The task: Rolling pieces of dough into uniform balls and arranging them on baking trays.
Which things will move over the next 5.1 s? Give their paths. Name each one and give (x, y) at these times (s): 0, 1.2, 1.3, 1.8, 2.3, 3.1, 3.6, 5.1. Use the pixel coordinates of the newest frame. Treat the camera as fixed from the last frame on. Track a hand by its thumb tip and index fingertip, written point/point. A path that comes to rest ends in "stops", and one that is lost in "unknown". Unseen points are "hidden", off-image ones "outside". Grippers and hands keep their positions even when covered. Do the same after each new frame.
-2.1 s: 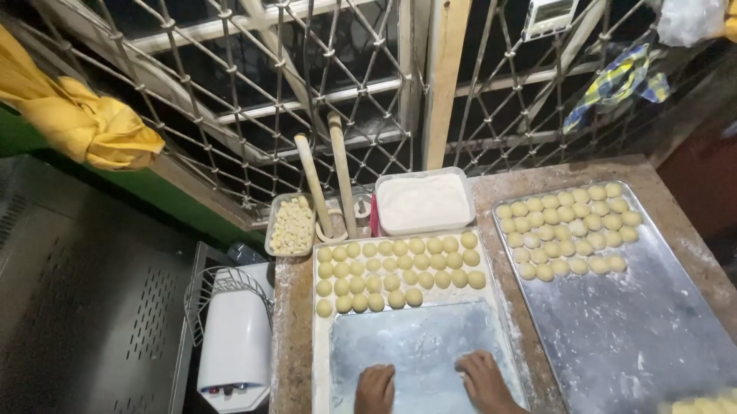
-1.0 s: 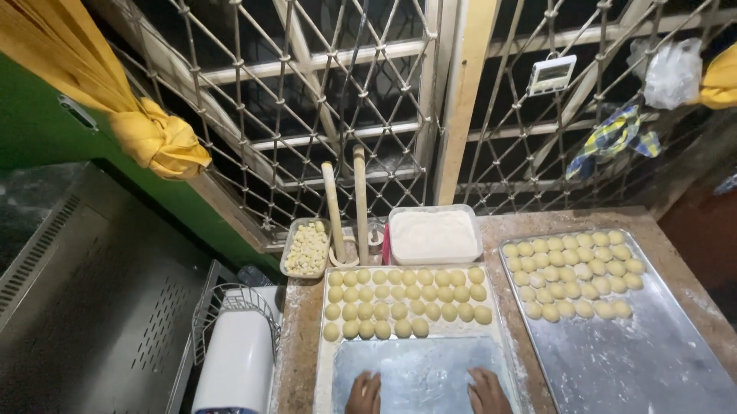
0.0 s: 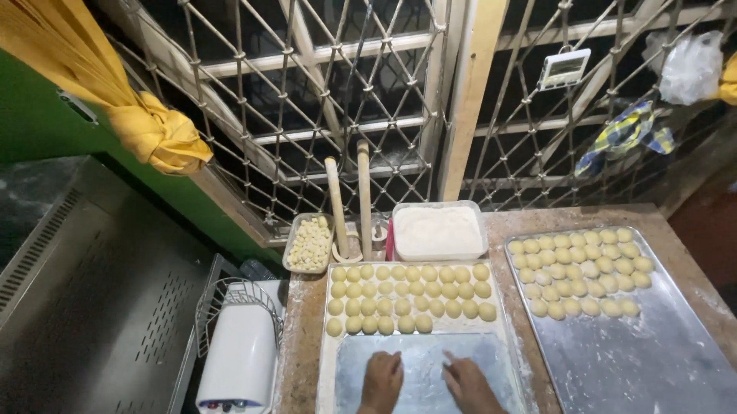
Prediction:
left hand: (400, 364)/(400, 356) (402, 364)/(400, 359) (422, 378)/(416, 377) (387, 380)/(387, 369) (418, 395)/(416, 387) (384, 377)/(374, 361) (366, 398)/(356, 381) (441, 374)/(437, 361)
right hand: (445, 375)/(446, 352) (458, 368)/(462, 343) (438, 384)/(441, 358) (457, 384)/(458, 361) (442, 398)/(443, 375) (461, 386)/(461, 371) (437, 398)/(435, 387) (464, 368)/(444, 362)

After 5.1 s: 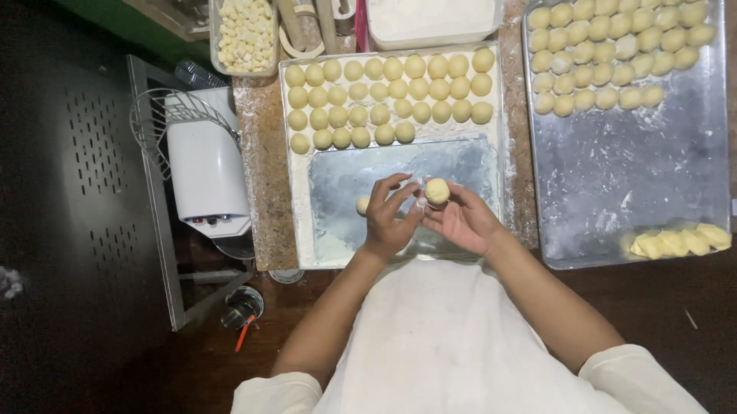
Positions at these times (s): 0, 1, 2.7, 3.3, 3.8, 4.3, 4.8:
yellow dough ball: (363, 205) (356, 202) (361, 206) (377, 197) (398, 202) (401, 188) (408, 170)
yellow dough ball: (436, 191) (451, 22) hidden (673, 92) stops
left hand: (422, 199)/(418, 185) (366, 193)/(345, 169) (371, 210)/(360, 187) (373, 199)/(387, 202) (392, 197)/(402, 191) (392, 178)/(408, 179) (421, 173)/(413, 154)
right hand: (448, 184)/(426, 179) (444, 29)/outside (668, 145)/(672, 137) (424, 206)/(422, 184) (418, 204)/(414, 191) (424, 188)/(420, 180) (436, 159)/(438, 138)

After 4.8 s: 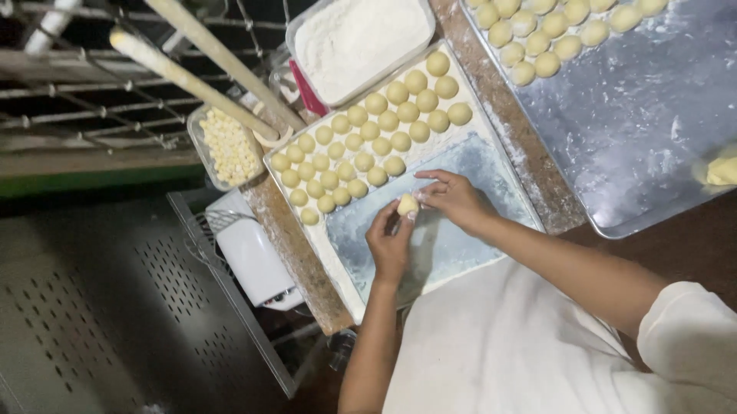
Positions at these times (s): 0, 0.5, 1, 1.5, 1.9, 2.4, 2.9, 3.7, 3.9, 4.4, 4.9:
yellow dough ball: (408, 206) (352, 65) outside outside outside outside stops
yellow dough piece: (721, 173) (721, 173) (721, 173) (721, 173) (721, 173) (716, 173) (501, 193) hidden hidden hidden hidden
yellow dough piece: outside outside outside outside outside (734, 157) (720, 125) hidden hidden hidden hidden
left hand: (414, 214)/(398, 199) (363, 72)/(351, 57) outside outside outside outside (531, 213)/(514, 199) (393, 262)/(371, 243) (382, 274)/(374, 259) (399, 269)/(401, 254) (401, 254)/(385, 229)
right hand: (421, 196)/(416, 173) (459, 185)/(470, 145) (626, 197)/(636, 174) outside outside outside outside (449, 218)/(449, 213) (466, 230)/(463, 224) (450, 240)/(446, 236) (432, 247)/(418, 231)

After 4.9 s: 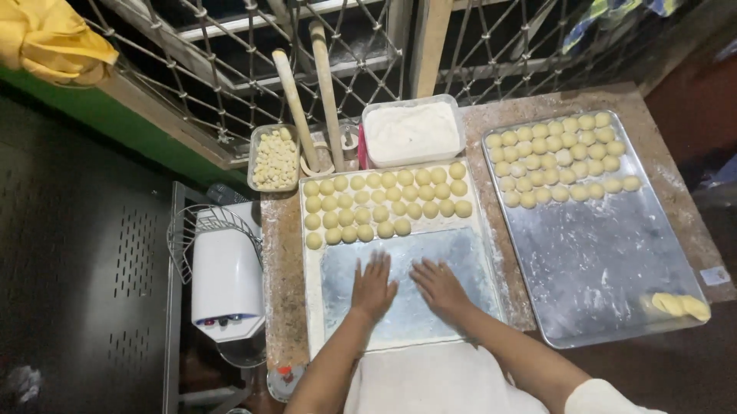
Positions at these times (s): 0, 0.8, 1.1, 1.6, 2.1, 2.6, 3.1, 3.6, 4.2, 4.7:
left hand: (394, 282)/(386, 257) (372, 270)/(373, 258) (390, 283)/(388, 267) (363, 278)/(360, 262) (375, 295)/(377, 291) (384, 271)/(385, 267) (370, 285)/(370, 286) (382, 279)/(382, 275) (389, 288)/(391, 278) (373, 283)/(372, 277)
right hand: (422, 285)/(413, 270) (435, 269)/(433, 264) (428, 280)/(422, 269) (451, 270)/(445, 252) (438, 282)/(439, 263) (420, 273)/(420, 254) (443, 277)/(442, 261) (421, 279)/(420, 271) (430, 290)/(428, 280) (445, 276)/(446, 268)

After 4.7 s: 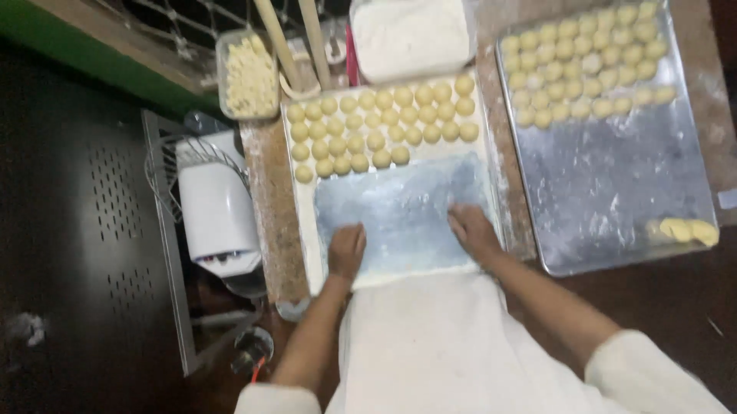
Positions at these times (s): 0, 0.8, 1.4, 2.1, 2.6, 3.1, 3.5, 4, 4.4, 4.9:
yellow dough piece: hidden hidden hidden (445, 220) (449, 211) (449, 211) hidden hidden hidden (437, 207)
left hand: (367, 222)/(365, 216) (385, 219)/(385, 212) (344, 233)/(330, 216) (360, 239)/(345, 223) (373, 217)/(372, 218) (371, 212)/(367, 216) (343, 222)/(326, 206) (334, 234)/(317, 219) (331, 229)/(314, 212) (353, 223)/(336, 205)
right hand: (443, 212)/(444, 203) (419, 223)/(414, 211) (427, 222)/(430, 221) (440, 218)/(441, 207) (471, 230)/(468, 206) (469, 242)/(459, 219) (416, 202)/(421, 195) (427, 212)/(429, 210) (424, 212)/(429, 205) (429, 215)/(434, 196)

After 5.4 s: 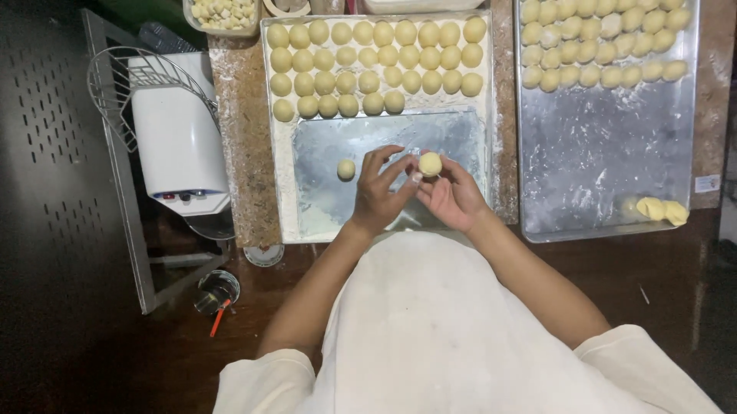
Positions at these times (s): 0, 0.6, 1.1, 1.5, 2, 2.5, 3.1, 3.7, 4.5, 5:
yellow dough piece: (346, 169) (346, 169) (346, 169) (346, 169) (346, 169) (349, 173) (340, 163) (414, 160) (452, 63) outside
yellow dough piece: (430, 163) (431, 155) outside outside (569, 87) (532, 108) stops
left hand: (417, 174)/(413, 157) (407, 177)/(399, 153) (412, 182)/(404, 157) (413, 182)/(404, 155) (427, 177)/(416, 153) (411, 185)/(399, 168) (359, 166)/(352, 154) (438, 162)/(434, 144) outside outside
right hand: (441, 157)/(424, 152) (440, 148)/(433, 141) outside outside (580, 75)/(601, 63) (555, 113)/(561, 92) (536, 154)/(535, 138) (469, 168)/(465, 149) (463, 149)/(470, 134) (475, 138)/(482, 133)

